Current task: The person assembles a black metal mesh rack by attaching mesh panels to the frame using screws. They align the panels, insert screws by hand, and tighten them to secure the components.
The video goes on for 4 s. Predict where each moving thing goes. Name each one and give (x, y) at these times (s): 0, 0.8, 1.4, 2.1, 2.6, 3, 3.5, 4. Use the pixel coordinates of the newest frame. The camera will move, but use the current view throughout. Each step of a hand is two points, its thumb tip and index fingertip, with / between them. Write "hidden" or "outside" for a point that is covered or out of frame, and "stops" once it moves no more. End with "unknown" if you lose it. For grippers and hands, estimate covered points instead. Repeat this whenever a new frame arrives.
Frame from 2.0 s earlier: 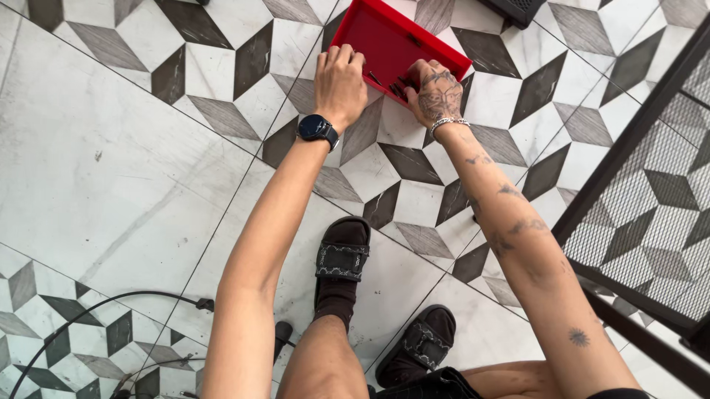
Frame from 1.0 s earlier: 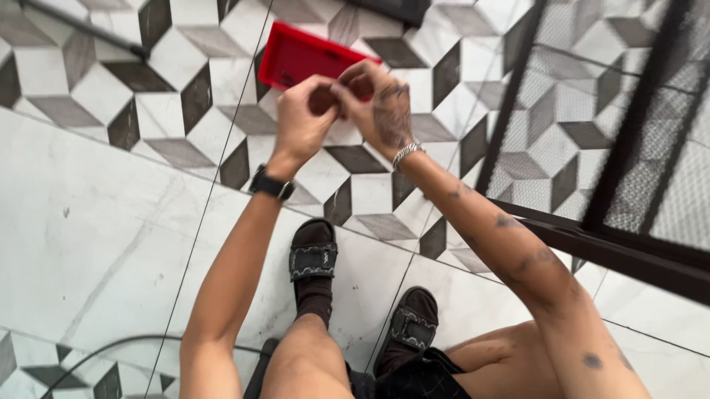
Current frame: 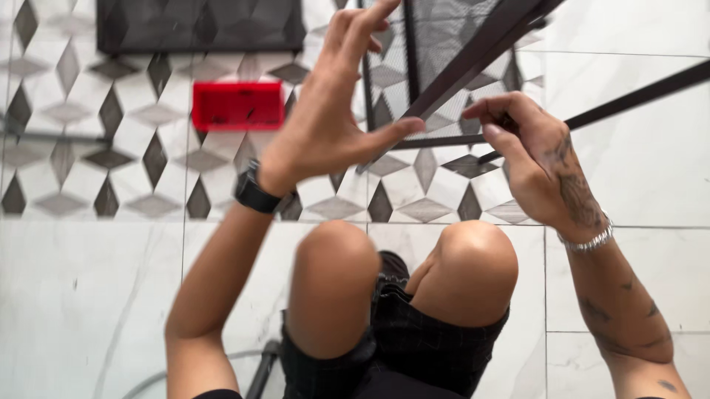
black metal mesh shelf panel: (466, 33) (466, 15) (472, 37) (578, 28) outside (690, 27) (669, 20) hidden
left hand: (425, 123)/(394, 5) (444, 92)/outside (433, 90)/(450, 47) (556, 111)/(516, 71) (650, 29)/(646, 34) (703, 42)/(690, 17) (690, 25)/outside outside
right hand: (493, 127)/(477, 116) (447, 122)/(450, 85) (459, 105)/(484, 51) (585, 70)/(606, 11) outside outside outside outside

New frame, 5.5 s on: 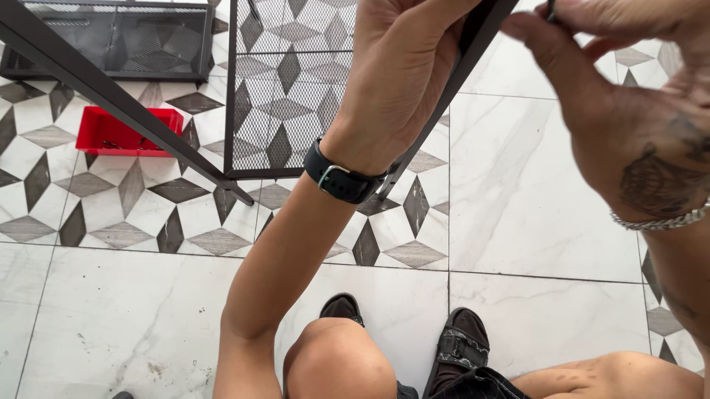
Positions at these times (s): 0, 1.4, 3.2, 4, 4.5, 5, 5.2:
left hand: outside/(476, 2) (433, 67)/(441, 69) (430, 48)/(440, 55) (455, 17)/(452, 46) (449, 23)/(448, 47) (455, 5)/(456, 36) outside
right hand: (537, 54)/(533, 37) (569, 67)/(535, 66) (552, 49)/(527, 44) (557, 44)/(544, 22) unknown

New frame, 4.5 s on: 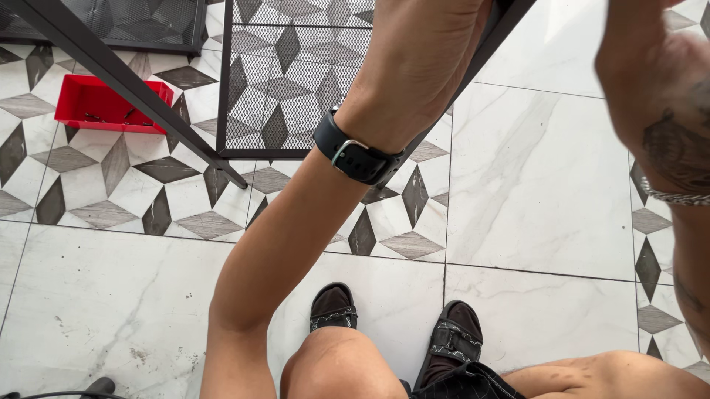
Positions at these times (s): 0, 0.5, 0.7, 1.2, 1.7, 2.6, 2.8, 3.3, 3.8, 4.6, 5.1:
left hand: outside/(479, 14) outside outside outside outside outside outside outside stops

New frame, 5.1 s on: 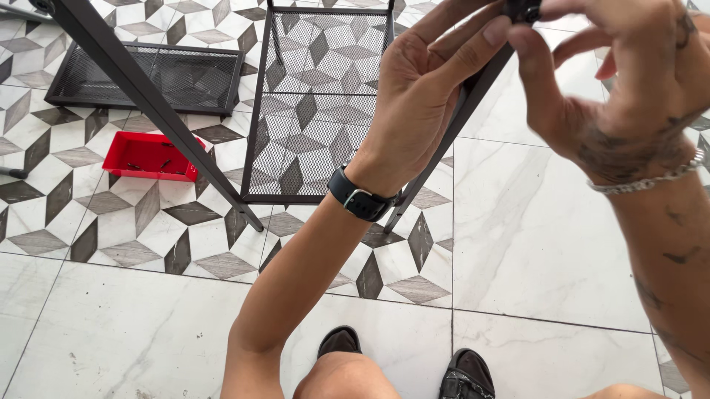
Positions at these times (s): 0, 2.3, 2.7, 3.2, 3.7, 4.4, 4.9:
left hand: (485, 45)/(493, 6) (463, 99)/(454, 73) (264, 239)/(253, 213) (202, 240)/(194, 231) (163, 183)/(162, 171) (179, 190)/(177, 171) (165, 183)/(169, 179)
right hand: (528, 31)/(555, 17) (520, 104)/(575, 60) (306, 243)/(283, 189) (225, 263)/(204, 232) (182, 183)/(179, 178) (194, 177)/(191, 173) (166, 177)/(161, 169)

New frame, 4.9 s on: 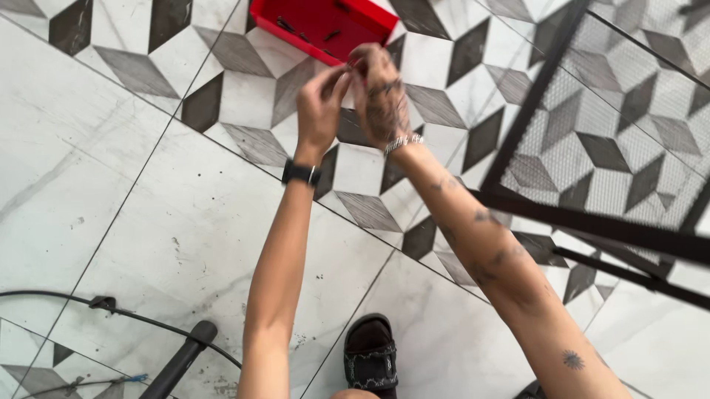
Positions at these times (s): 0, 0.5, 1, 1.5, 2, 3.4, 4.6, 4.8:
left hand: (348, 81)/(347, 70) (425, 212)/(425, 198) (673, 354)/(665, 332) outside outside unknown
right hand: (355, 74)/(356, 59) (445, 237)/(441, 212) (707, 374)/(697, 358) outside outside unknown

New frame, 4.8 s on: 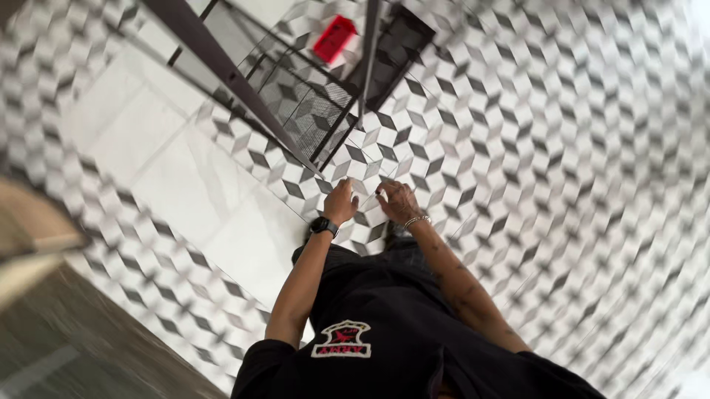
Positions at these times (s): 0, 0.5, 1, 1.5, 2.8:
small black screw: (378, 191) (374, 202) (355, 209) (340, 198) (335, 172)
left hand: (358, 197)/(351, 177) (363, 213)/(348, 199) (350, 226)/(335, 221) (341, 206)/(328, 203) (311, 171)/(308, 156)
right hand: (378, 196)/(380, 191) (375, 205)/(372, 200) (357, 213)/(353, 210) (342, 200)/(340, 197) (336, 174)/(336, 170)

